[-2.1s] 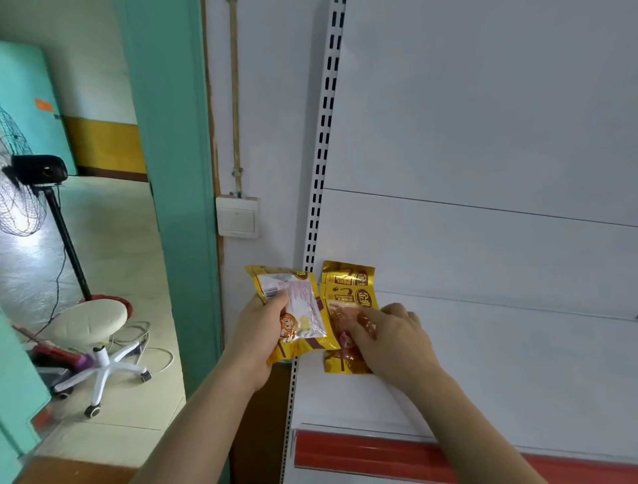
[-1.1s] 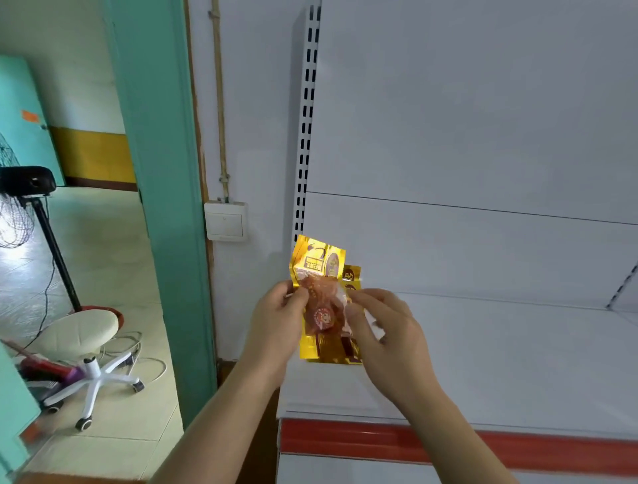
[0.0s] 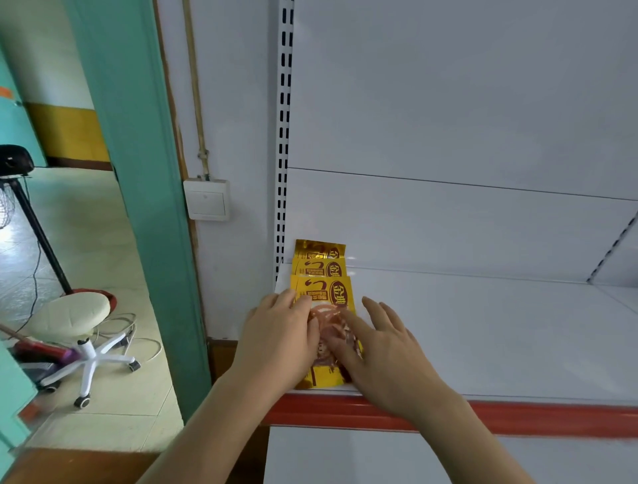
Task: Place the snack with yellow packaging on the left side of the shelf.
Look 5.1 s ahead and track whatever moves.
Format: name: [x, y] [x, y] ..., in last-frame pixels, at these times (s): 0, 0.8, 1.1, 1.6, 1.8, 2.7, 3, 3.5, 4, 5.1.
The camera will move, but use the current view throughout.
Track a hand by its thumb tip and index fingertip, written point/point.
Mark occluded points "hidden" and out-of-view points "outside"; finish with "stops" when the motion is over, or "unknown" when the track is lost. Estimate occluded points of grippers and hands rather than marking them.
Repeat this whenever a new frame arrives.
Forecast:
yellow meat snack pouch: [324, 329] [368, 373] stops
left hand: [317, 311]/[313, 292] outside outside outside outside outside outside outside outside outside
right hand: [334, 333]/[340, 303] outside outside outside outside outside outside outside outside outside

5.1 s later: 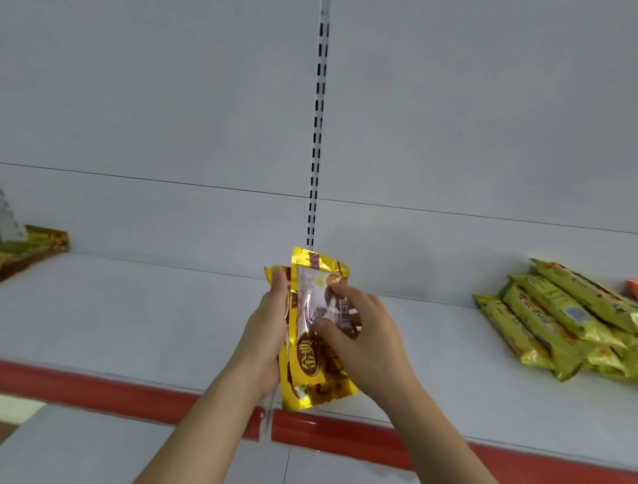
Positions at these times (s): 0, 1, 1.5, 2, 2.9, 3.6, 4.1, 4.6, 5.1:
yellow meat snack pouch: [319, 317] [35, 312] [96, 261] [93, 267] [108, 263] stops
yellow meat snack pouch: [311, 393] outside outside outside outside [3, 257] [19, 289] [17, 287] outside
yellow meat snack pouch: [279, 284] outside outside outside outside outside outside outside outside
left hand: [295, 267]/[315, 284] outside outside outside outside outside outside outside outside
right hand: [315, 319]/[329, 280] outside [54, 243]/[60, 247] [2, 270]/[54, 261] outside [18, 246]/[20, 236] [5, 276]/[46, 277] [26, 261]/[52, 260] outside

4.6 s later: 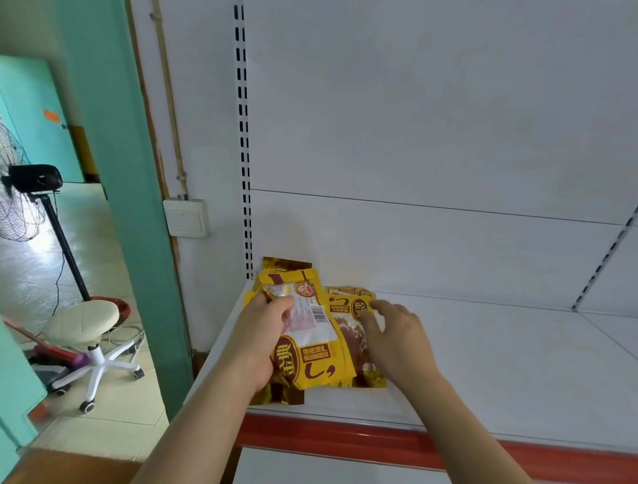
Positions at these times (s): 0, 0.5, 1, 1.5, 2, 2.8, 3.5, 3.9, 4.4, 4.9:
yellow meat snack pouch: [354, 339] [345, 355] [345, 355] [345, 355] hidden hidden hidden hidden hidden hidden
yellow meat snack pouch: [307, 327] [367, 290] [349, 345] [348, 357] [372, 354] stops
left hand: [296, 300]/[300, 297] [318, 262]/[329, 294] [342, 311]/[338, 302] [339, 359]/[331, 349] [354, 356]/[339, 339] outside outside outside outside outside
right hand: [365, 310]/[365, 304] [378, 288]/[380, 289] [364, 324]/[360, 302] [358, 367]/[349, 337] [383, 379]/[381, 327] outside outside outside outside outside

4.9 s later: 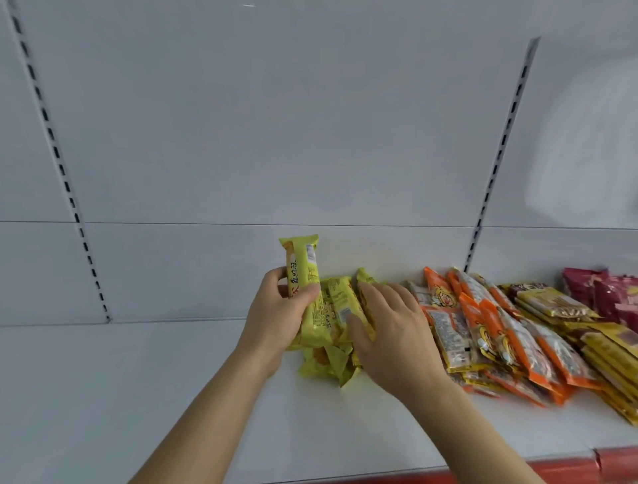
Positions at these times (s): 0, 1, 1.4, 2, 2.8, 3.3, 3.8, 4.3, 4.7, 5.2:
yellow-green snack bar: [305, 289] [324, 302] [304, 267] [292, 273] hidden hidden outside outside outside outside
yellow-green snack bar: [345, 307] [306, 307] [304, 310] [260, 342] outside outside outside outside outside outside
yellow-green snack bar: [367, 284] [367, 284] [368, 288] [277, 298] outside outside outside outside outside outside
left hand: [316, 279]/[298, 262] [309, 275]/[310, 278] [305, 271]/[297, 270] [268, 293]/[261, 287] outside outside outside outside outside outside
right hand: [352, 311]/[361, 282] [349, 296]/[344, 278] [379, 303]/[378, 301] [280, 316]/[287, 281] outside outside outside outside outside outside

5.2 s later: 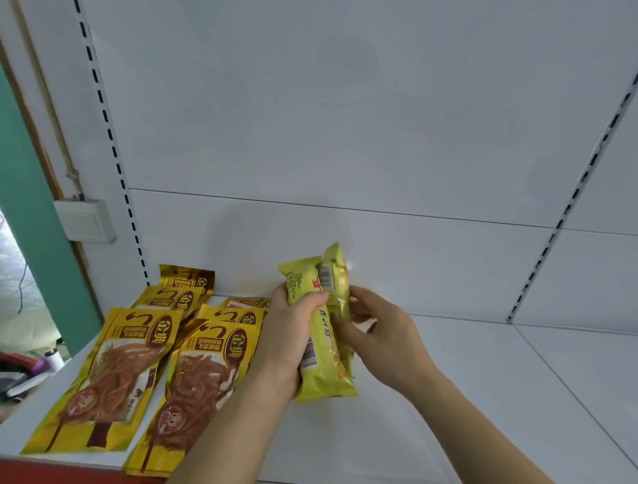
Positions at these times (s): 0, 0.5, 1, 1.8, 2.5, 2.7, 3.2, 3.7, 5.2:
yellow-green snack bar: [337, 294] [348, 303] [383, 278] [339, 308] [321, 314] [336, 318] stops
yellow-green snack bar: [316, 332] [306, 322] [322, 337] [283, 333] [286, 331] [304, 320] [339, 304] [332, 331] [409, 373]
left hand: [325, 293]/[317, 282] [317, 280]/[303, 274] [340, 296]/[330, 286] [302, 297]/[292, 294] [272, 281]/[281, 292] [286, 276]/[296, 282] [304, 264]/[311, 279] [303, 311]/[287, 287] outside/[591, 313]
right hand: [337, 315]/[334, 293] [365, 329]/[353, 290] [352, 278]/[366, 289] [355, 328]/[353, 301] [331, 337]/[333, 305] [342, 295]/[340, 294] [356, 329]/[363, 297] [350, 345]/[348, 322] outside

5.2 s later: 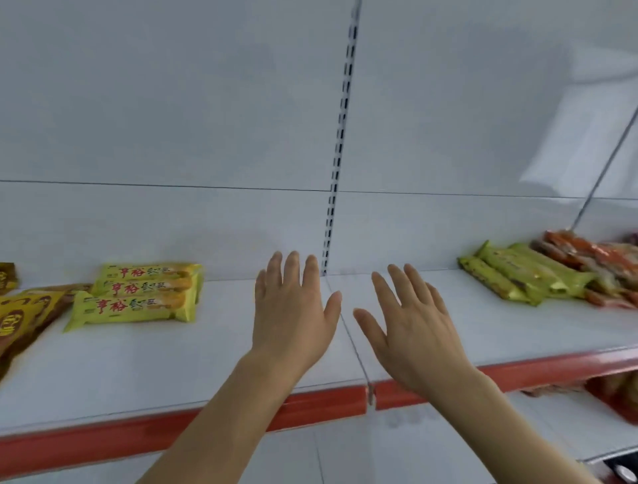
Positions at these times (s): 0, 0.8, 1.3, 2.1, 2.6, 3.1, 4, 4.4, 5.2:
yellow-green snack bar: [510, 267] [510, 267] [510, 263] [498, 268] [526, 259] [520, 266] [397, 307] [293, 304] [53, 296]
yellow-green snack bar: hidden [537, 260] [537, 260] [526, 258] [512, 263] [504, 274] [391, 324] [222, 378] [20, 319]
yellow-green snack bar: [550, 265] [550, 265] [550, 265] [550, 265] [550, 265] [539, 249] [431, 300] [270, 351] [120, 293]
left hand: [336, 283]/[309, 245] [534, 277]/[510, 254] [509, 271]/[506, 275] [509, 260]/[493, 247] [544, 246]/[518, 246] [529, 258]/[506, 247] [397, 281]/[374, 269] [218, 327]/[202, 309] outside/[15, 277]
right hand: [361, 306]/[375, 269] [566, 285]/[571, 265] [526, 285]/[530, 285] [549, 274]/[542, 272] [581, 266]/[561, 254] [556, 267]/[546, 263] [439, 293]/[429, 284] [272, 360]/[257, 346] [122, 306]/[130, 284]

